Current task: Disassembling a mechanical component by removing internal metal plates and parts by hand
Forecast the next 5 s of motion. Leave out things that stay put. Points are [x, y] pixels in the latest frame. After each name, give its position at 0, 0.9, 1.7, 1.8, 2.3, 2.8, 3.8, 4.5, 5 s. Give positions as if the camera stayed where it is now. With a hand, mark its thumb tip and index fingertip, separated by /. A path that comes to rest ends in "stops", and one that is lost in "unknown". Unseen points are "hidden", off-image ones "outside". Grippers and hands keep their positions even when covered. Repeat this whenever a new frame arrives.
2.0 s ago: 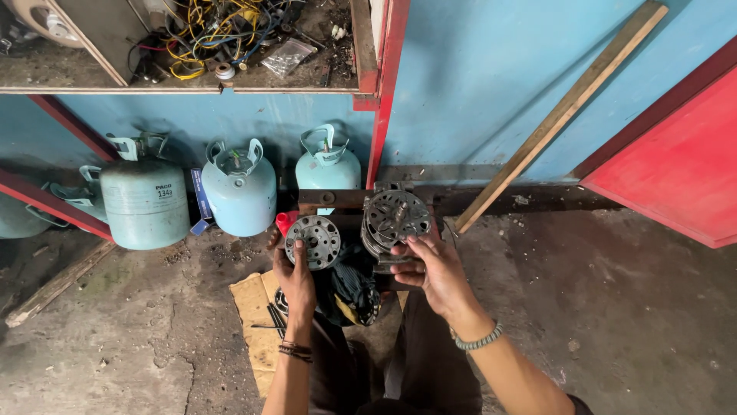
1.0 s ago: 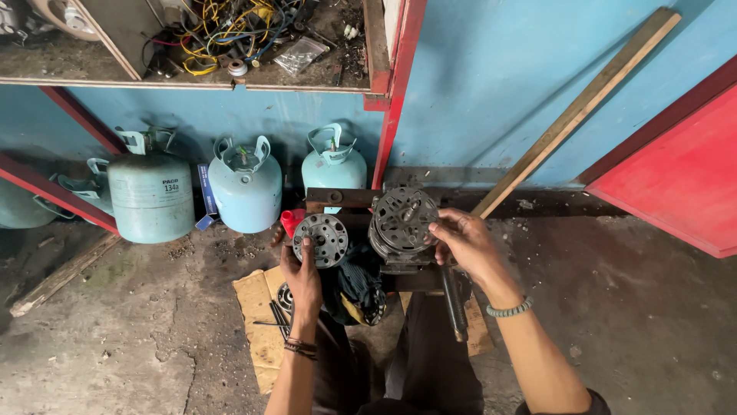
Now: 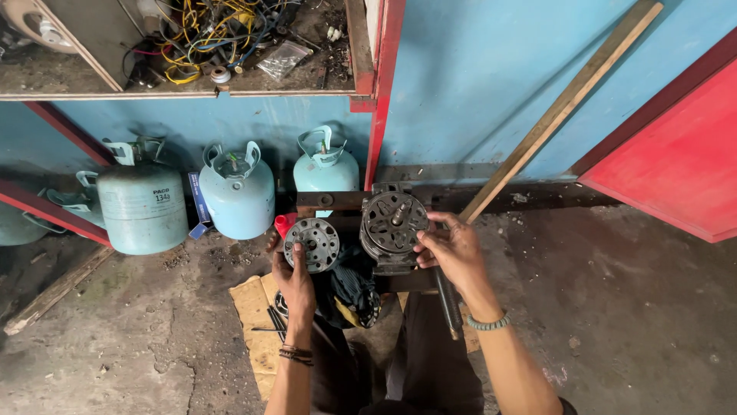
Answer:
thin dark reed valve disc: [396, 221] [395, 222] [397, 223] [395, 223] [394, 221] [397, 220] [395, 223] [411, 196] [403, 221]
right hand: [421, 233]/[428, 216] [419, 236]/[427, 217] [421, 219]/[424, 215] [423, 214]/[422, 214] [422, 214]/[422, 206] [423, 210]/[421, 204] [414, 220]/[415, 214] [436, 202]/[442, 194] [431, 209]/[430, 214]

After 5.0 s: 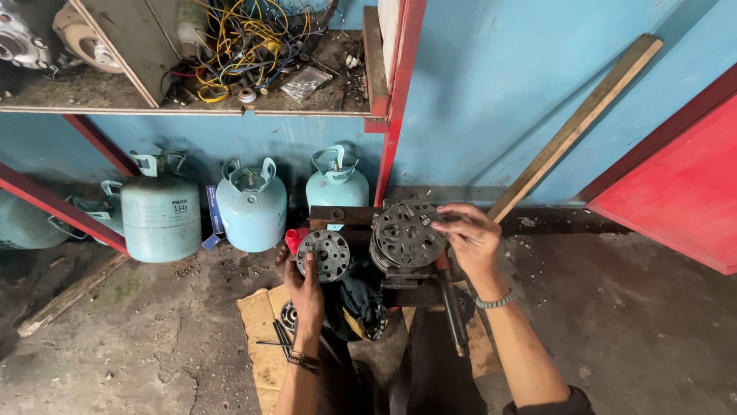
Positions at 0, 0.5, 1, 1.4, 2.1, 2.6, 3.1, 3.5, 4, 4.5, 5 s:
right hand: [438, 222]/[437, 227] [438, 217]/[432, 223] [428, 233]/[427, 229] [429, 236]/[426, 231] [427, 247]/[429, 224] [427, 251]/[428, 232] [427, 251]/[427, 235] [428, 251]/[428, 232] [420, 251]/[426, 224] [408, 261]/[420, 222] [411, 262]/[428, 219]

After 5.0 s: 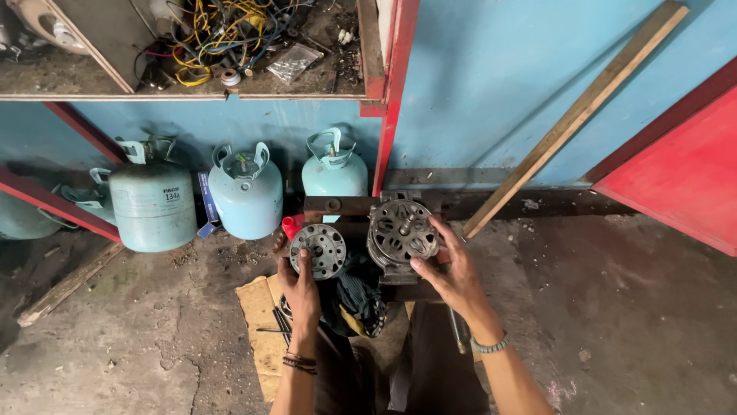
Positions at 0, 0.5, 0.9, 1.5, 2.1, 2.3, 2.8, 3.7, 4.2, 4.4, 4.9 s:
thin dark reed valve disc: [405, 229] [403, 235] [401, 234] [401, 235] [402, 235] [401, 233] [407, 230] [414, 216] [421, 218] stops
right hand: [411, 262]/[429, 216] [398, 266]/[422, 213] [396, 272]/[407, 209] [398, 279]/[404, 206] [403, 275]/[399, 205] [403, 269]/[398, 202] [422, 217]/[407, 197] [429, 199]/[420, 183] [430, 195]/[421, 176] [425, 197]/[421, 182] [429, 207]/[423, 185]

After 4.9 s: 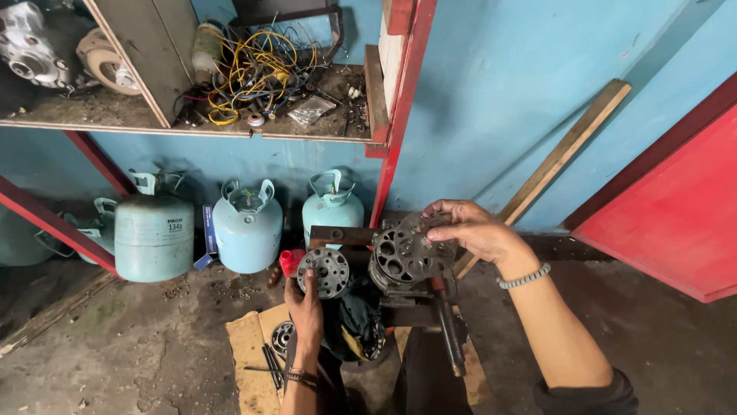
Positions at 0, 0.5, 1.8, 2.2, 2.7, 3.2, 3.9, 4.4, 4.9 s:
thin dark reed valve disc: [424, 243] [425, 243] [413, 224] [407, 243] [406, 247] [408, 247] [407, 253] stops
right hand: [430, 234]/[424, 215] [435, 239]/[423, 212] [434, 225]/[443, 219] [425, 246]/[433, 253] [425, 248]/[427, 246] [428, 251]/[423, 227] [425, 244]/[422, 223] [419, 241]/[419, 222] [418, 242]/[416, 221]

